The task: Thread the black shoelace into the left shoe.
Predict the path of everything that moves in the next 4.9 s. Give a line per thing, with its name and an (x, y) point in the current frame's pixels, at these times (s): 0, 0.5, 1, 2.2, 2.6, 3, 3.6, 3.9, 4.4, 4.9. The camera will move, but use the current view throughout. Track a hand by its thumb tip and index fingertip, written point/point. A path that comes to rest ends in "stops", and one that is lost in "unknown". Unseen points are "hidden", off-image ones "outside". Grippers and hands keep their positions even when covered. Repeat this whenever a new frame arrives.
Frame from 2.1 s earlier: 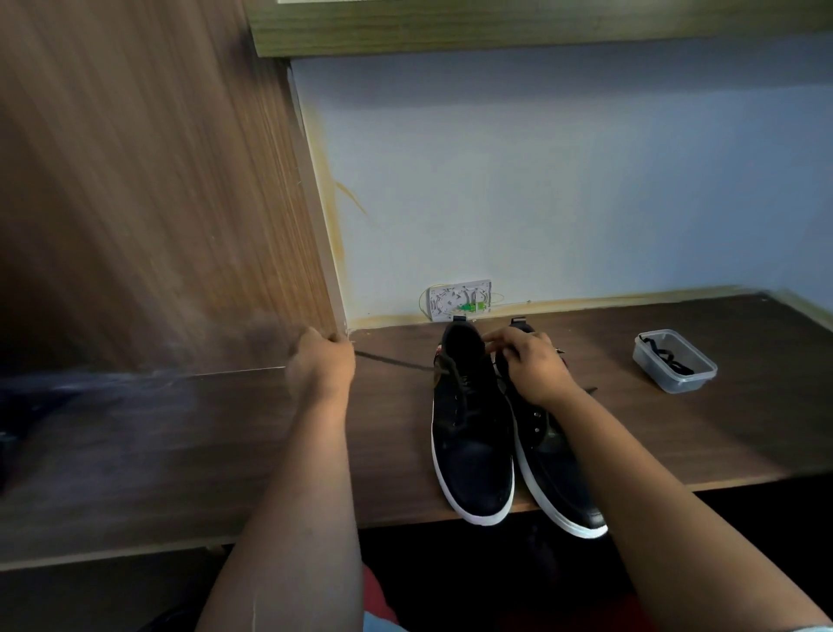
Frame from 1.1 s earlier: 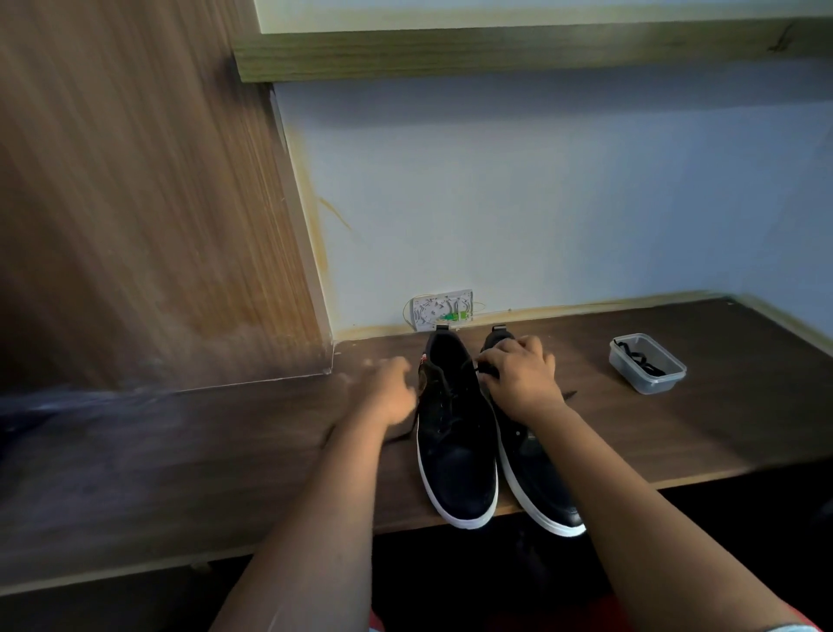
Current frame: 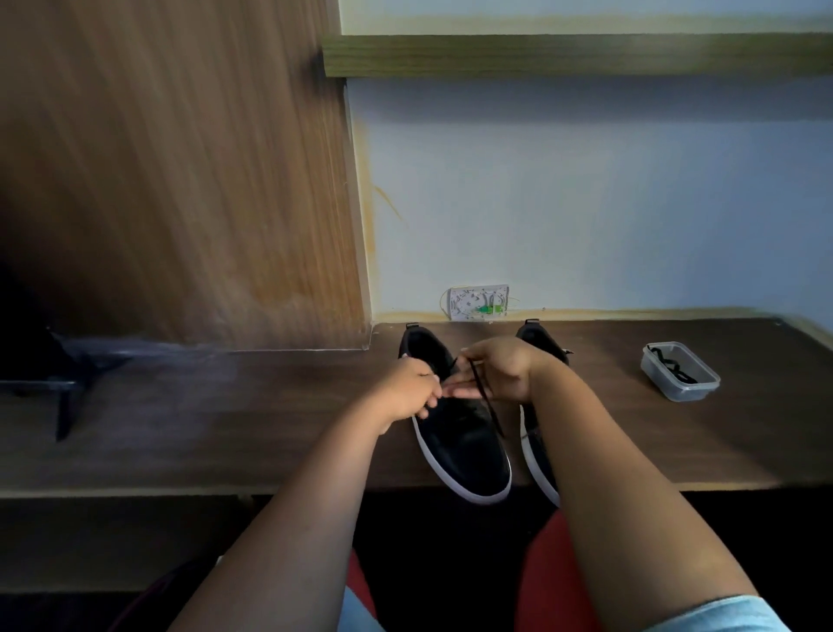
black shoelace: (453, 388) (442, 400) (458, 385) (462, 364) (449, 365) (449, 374) (460, 375) (456, 394) (452, 387) (472, 370)
left hand: (428, 381)/(439, 398) (449, 367)/(445, 378) (445, 361)/(450, 365) (431, 345)/(443, 358) (443, 349)/(452, 364) (423, 369)/(428, 376) (428, 372)/(428, 382) (437, 397)/(435, 408) (442, 378)/(449, 377) (462, 358)/(466, 364)
right hand: (463, 356)/(461, 367) (437, 395)/(436, 397) (487, 384)/(479, 384) (509, 346)/(509, 364) (442, 367)/(449, 372) (473, 359)/(475, 377) (493, 365)/(486, 386) (463, 363)/(459, 373) (457, 377)/(455, 397) (485, 363)/(493, 379)

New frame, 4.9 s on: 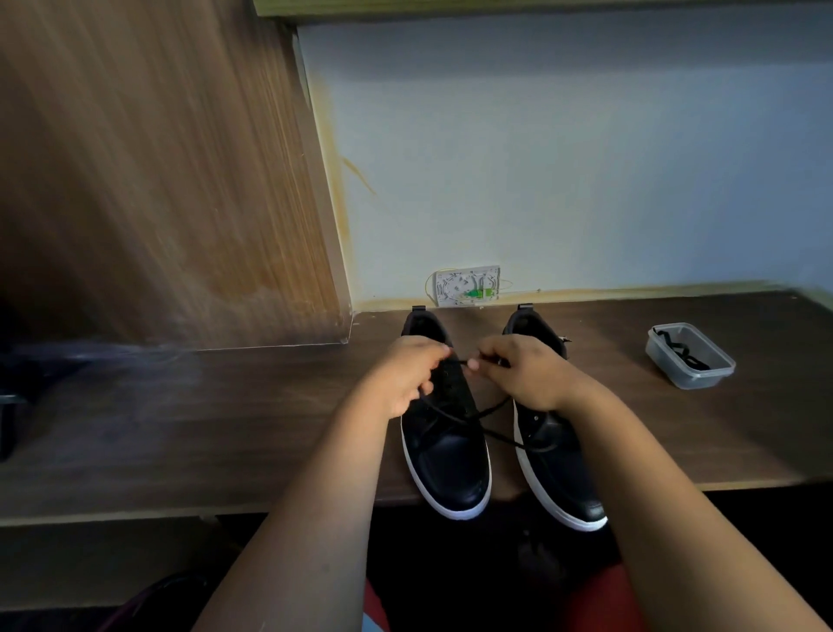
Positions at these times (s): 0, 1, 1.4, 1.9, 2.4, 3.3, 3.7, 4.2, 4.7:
black shoelace: (456, 369) (442, 358) (442, 367) (438, 377) (448, 357) (439, 347) (438, 353) (437, 355) (434, 361)
left hand: (445, 354)/(450, 360) (438, 354)/(444, 356) (396, 347)/(403, 348) (406, 357)/(413, 341) (425, 360)/(430, 355) stops
right hand: (470, 361)/(478, 379) (438, 362)/(445, 358) (480, 380)/(488, 377) (470, 412)/(480, 407) (505, 330)/(500, 334) (441, 351)/(443, 332) (435, 353)/(445, 343) (438, 354)/(440, 352) (439, 352)/(437, 354)

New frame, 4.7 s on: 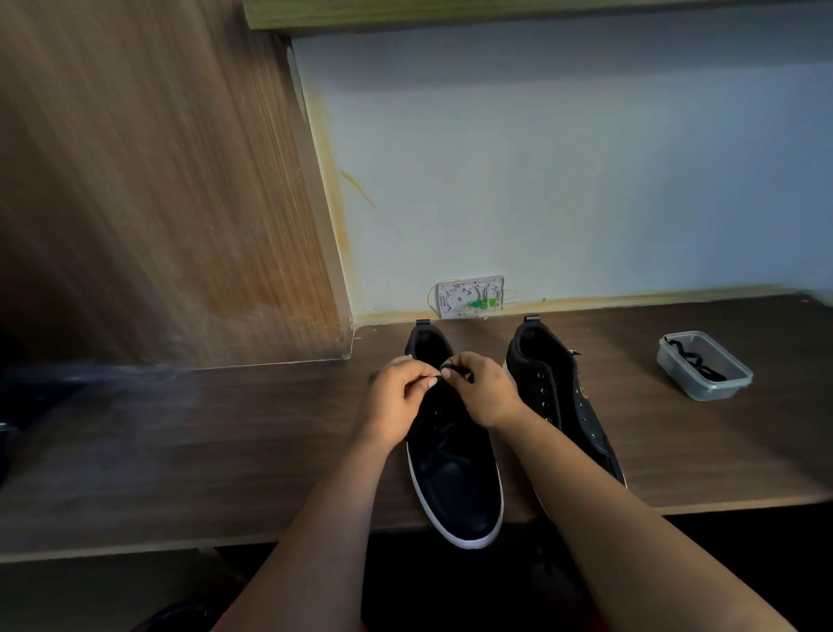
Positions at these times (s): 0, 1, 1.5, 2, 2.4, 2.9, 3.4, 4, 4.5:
black shoelace: (440, 378) (438, 386) (438, 386) (441, 386) (444, 385) (443, 379) (417, 365) (440, 361) (436, 364)
left hand: (430, 377)/(439, 374) (430, 377)/(432, 374) (433, 377)/(432, 377) (428, 383)/(433, 381) (431, 381)/(438, 377) (432, 381)/(440, 377) (416, 331)/(432, 322) (442, 343)/(459, 316) (370, 340)/(375, 313)
right hand: (445, 369)/(443, 369) (430, 392)/(441, 394) (440, 390)/(449, 392) (456, 405)/(476, 419) (448, 373)/(445, 368) (448, 344)/(447, 339) (412, 384)/(405, 385) (435, 364)/(425, 379) (480, 373)/(479, 390)

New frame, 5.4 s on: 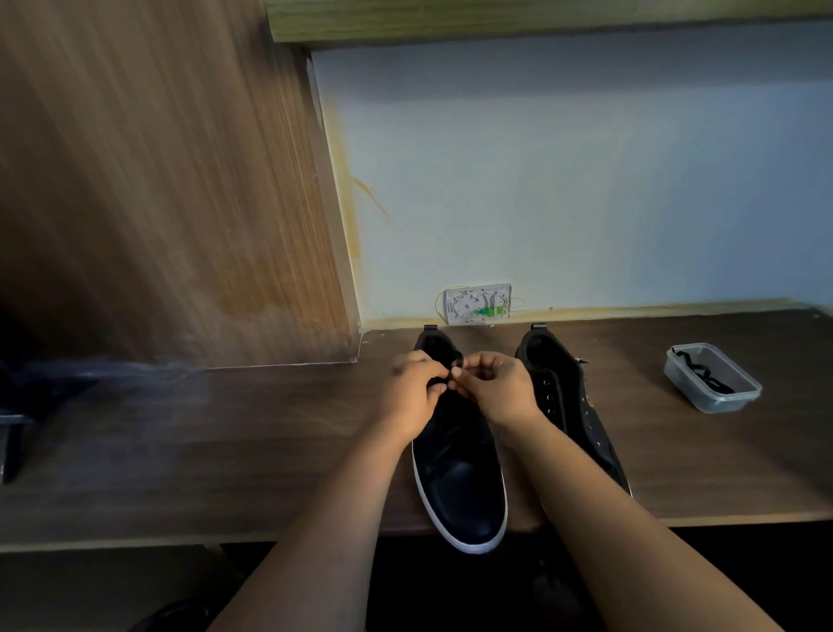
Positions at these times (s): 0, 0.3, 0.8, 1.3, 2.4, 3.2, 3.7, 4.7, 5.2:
black shoelace: (450, 378) (449, 378) (449, 377) (449, 382) (446, 385) (451, 394) (461, 391) (461, 398) (454, 389)
left hand: (440, 380)/(445, 369) (437, 379)/(438, 383) (430, 377)/(437, 377) (438, 382)/(443, 381) (437, 386)/(441, 386) (432, 380)/(435, 378) (403, 367)/(417, 346) (435, 377)/(433, 352) (445, 385)/(444, 379)
right hand: (453, 374)/(455, 371) (450, 371)/(452, 375) (446, 374)/(451, 380) (450, 379)/(448, 378) (455, 383)/(446, 383) (471, 384)/(478, 402) (544, 366)/(555, 379) (489, 383)/(486, 389) (459, 395)/(460, 396)

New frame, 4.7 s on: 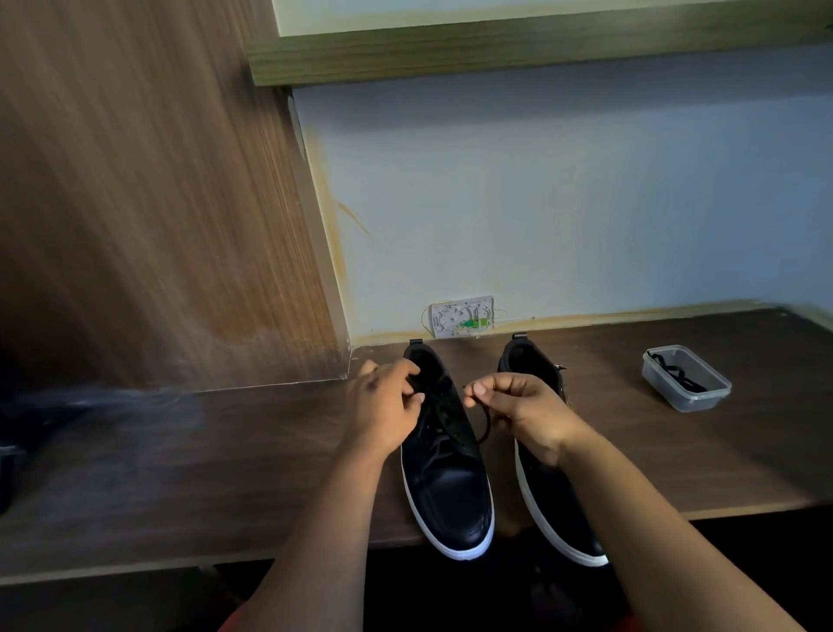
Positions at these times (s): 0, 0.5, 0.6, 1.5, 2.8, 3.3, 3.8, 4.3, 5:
black sneaker with white sole: (445, 455) (445, 455) (445, 455) (445, 455) (445, 455) (445, 455) (445, 455) (445, 455) (433, 429)
black shoelace: (445, 408) (439, 399) (437, 401) (428, 398) (429, 391) (436, 393) (433, 397) (432, 407) (429, 387)
left hand: (420, 389)/(417, 365) (430, 397)/(429, 391) (428, 394)/(428, 394) (417, 383)/(420, 389) (416, 397)/(421, 395) (414, 398)/(422, 397) (415, 403)/(421, 392) (410, 394)/(419, 396) (443, 425)/(401, 421)
right hand: (470, 392)/(468, 398) (444, 406)/(445, 406) (443, 405)/(444, 407) (437, 396)/(438, 400) (430, 388)/(421, 385) (451, 370)/(446, 374) (442, 384)/(449, 385) (445, 398)/(451, 396) (428, 473)/(456, 405)

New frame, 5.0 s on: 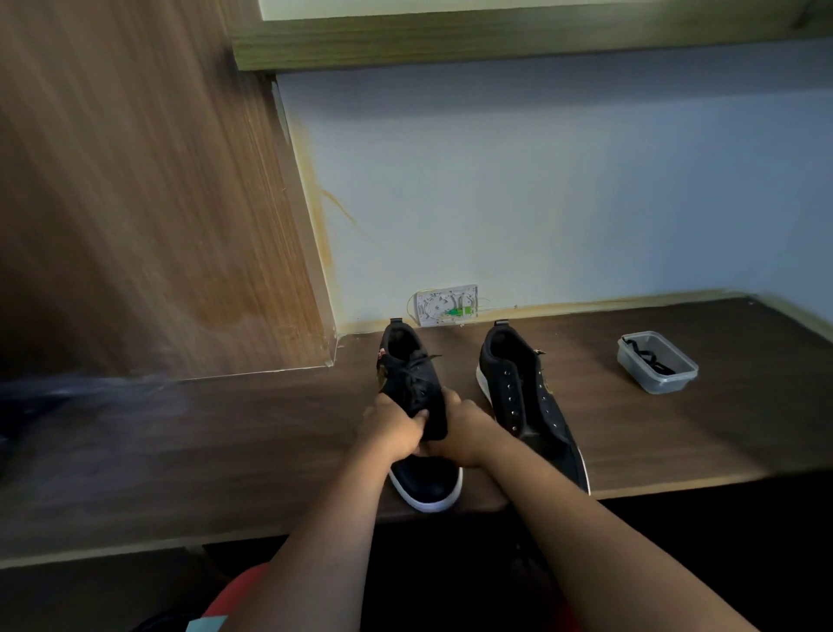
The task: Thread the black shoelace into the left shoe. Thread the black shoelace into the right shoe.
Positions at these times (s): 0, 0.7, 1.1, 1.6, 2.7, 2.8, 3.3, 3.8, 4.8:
black sneaker with white sole: (416, 410) (436, 414) stops
black shoelace: (651, 358) (651, 358) (634, 342) (645, 323) (542, 319) (502, 300) (497, 403) (492, 438) (468, 451)
left hand: (426, 407)/(386, 405) (609, 374)/(592, 333) (601, 366)/(584, 331) (640, 333)/(593, 294) (548, 299)/(541, 344) (475, 280)/(486, 306) (477, 378)/(454, 380) (552, 364)/(538, 396) (535, 410)/(534, 424)
right hand: (412, 453)/(439, 389) (661, 346)/(663, 333) (631, 341)/(644, 343) (609, 276)/(608, 275) (544, 318)/(551, 334) (554, 329)/(562, 348) (565, 348)/(564, 363) (551, 387)/(545, 383) (569, 425)/(559, 411)

